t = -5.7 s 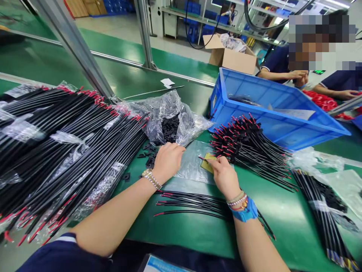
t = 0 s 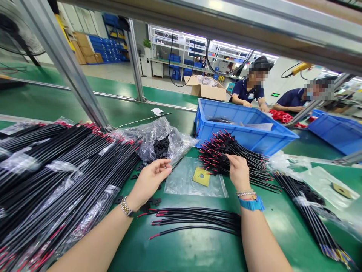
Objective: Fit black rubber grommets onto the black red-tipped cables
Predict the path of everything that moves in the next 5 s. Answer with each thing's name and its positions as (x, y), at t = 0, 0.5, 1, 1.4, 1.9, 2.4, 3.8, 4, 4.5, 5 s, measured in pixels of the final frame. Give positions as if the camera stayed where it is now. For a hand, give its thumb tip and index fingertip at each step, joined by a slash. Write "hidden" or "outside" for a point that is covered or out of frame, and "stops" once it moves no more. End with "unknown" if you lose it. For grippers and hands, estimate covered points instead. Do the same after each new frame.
black red-tipped cable: hidden hidden (212, 216) (237, 193) (238, 194) (247, 200) (219, 204) (219, 203) (218, 197) (217, 197)
black rubber grommet: hidden hidden hidden hidden (172, 182) (175, 181) (184, 194) (184, 191) (187, 185) (186, 186)
right hand: (234, 159)/(227, 155) (183, 208)/(179, 206) (186, 208)/(184, 213) (209, 174)/(202, 172) (211, 179)/(200, 176) (208, 177)/(199, 174) (187, 191)/(187, 200) (186, 191)/(185, 200) (190, 187)/(184, 188) (190, 188)/(183, 187)

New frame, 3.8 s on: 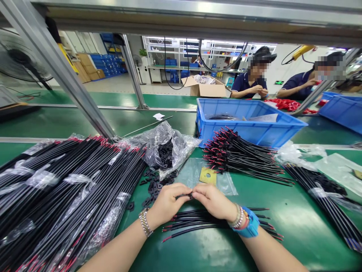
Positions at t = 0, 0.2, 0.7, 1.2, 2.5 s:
black red-tipped cable: (226, 202) (226, 201) (225, 195) (223, 195) (240, 173)
black rubber grommet: (191, 196) (190, 192) (192, 186) (192, 187) (207, 167)
left hand: (188, 195)/(193, 193) (189, 195)/(192, 191) (186, 192)/(186, 178) (183, 184)/(185, 189) (181, 180)/(180, 172)
right hand: (193, 192)/(194, 201) (192, 192)/(192, 201) (195, 188)/(190, 189) (195, 189)/(189, 188) (218, 170)/(209, 167)

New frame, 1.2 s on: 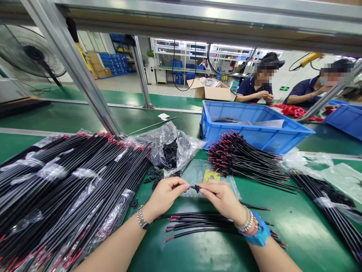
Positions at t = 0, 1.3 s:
black red-tipped cable: (228, 199) (246, 177)
black rubber grommet: (197, 188) (212, 169)
left hand: (189, 185)/(190, 190) (187, 180)/(185, 173)
right hand: (200, 191)/(193, 189) (223, 173)/(214, 169)

